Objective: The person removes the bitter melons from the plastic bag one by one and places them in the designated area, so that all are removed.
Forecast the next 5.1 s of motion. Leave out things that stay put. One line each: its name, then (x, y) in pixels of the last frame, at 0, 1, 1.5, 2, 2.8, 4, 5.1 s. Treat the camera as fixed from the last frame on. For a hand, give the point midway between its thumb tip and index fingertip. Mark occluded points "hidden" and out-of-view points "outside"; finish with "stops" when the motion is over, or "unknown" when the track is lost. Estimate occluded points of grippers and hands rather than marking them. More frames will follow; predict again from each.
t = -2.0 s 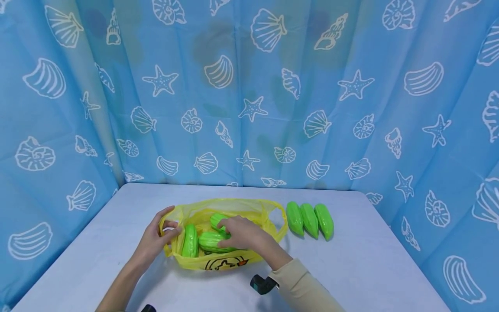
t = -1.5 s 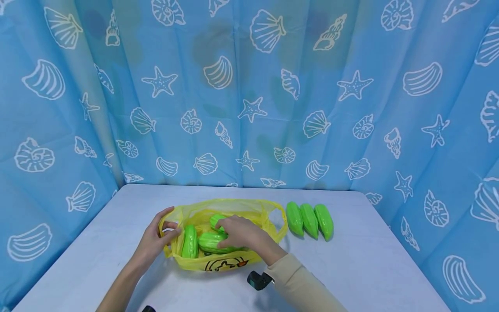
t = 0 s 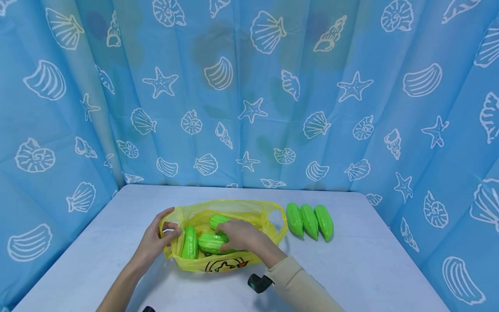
green bitter melon: (216, 243) (221, 240) (225, 236) (236, 231) (249, 224) (270, 212) (292, 204)
right hand: (222, 240) (228, 236) (232, 231) (241, 227) (255, 221) (275, 208) (297, 201)

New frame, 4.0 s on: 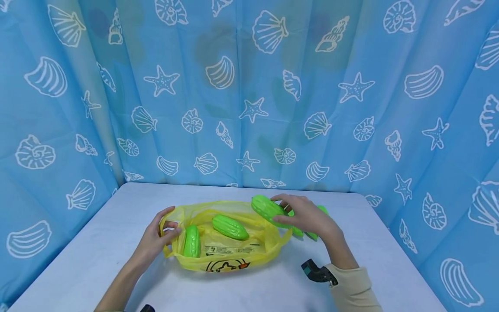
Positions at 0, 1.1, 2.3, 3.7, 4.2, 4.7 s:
green bitter melon: (270, 211) (292, 204) (307, 232) (310, 252) (308, 251) (306, 249)
right hand: (275, 208) (297, 201) (307, 224) (310, 242) (309, 240) (308, 237)

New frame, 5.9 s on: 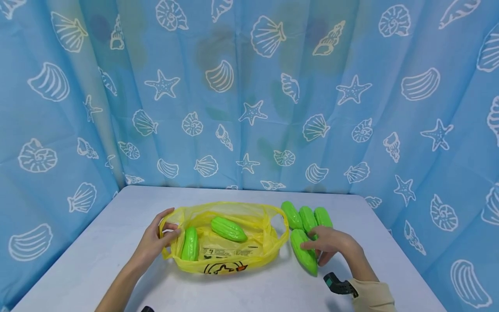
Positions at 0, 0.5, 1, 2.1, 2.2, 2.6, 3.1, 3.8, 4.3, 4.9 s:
right hand: (308, 238) (307, 238) (310, 235) (305, 219) (303, 218) (296, 216) (286, 211) (268, 212) (258, 216) (248, 217)

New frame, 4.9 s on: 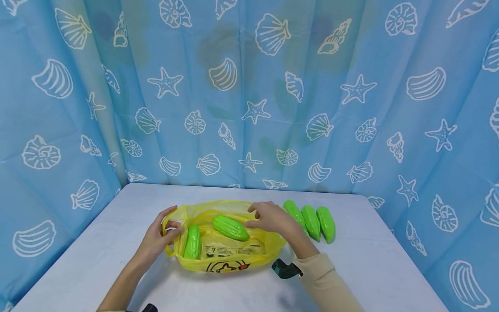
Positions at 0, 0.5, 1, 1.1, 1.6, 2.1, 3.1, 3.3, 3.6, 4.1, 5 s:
right hand: (251, 216) (244, 217) (238, 219) (237, 219) (232, 220) stops

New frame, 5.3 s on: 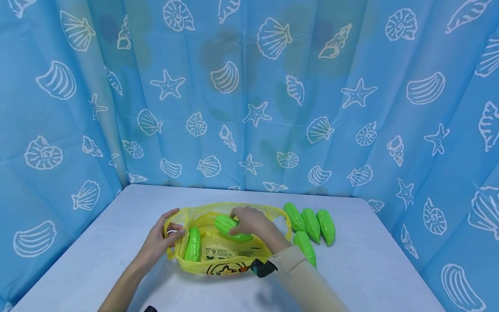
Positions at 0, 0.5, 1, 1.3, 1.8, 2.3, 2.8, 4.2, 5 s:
green bitter melon: (233, 228) (238, 227) (244, 226) (251, 227) (264, 229) (277, 227) (292, 226) (323, 241) (326, 250)
right hand: (234, 223) (240, 222) (245, 223) (252, 222) (265, 223) (277, 222) (292, 221) (323, 232) (326, 240)

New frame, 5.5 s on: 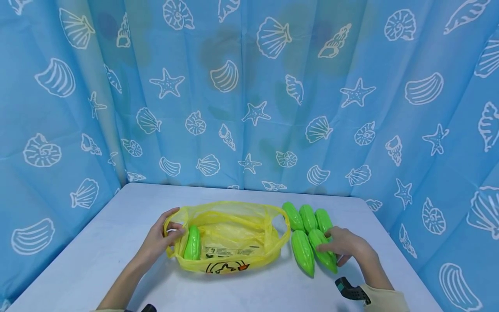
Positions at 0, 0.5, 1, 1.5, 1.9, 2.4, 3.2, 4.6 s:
right hand: (323, 239) (322, 240) (322, 240) (322, 239) (323, 239) (325, 238) (328, 234) (311, 218)

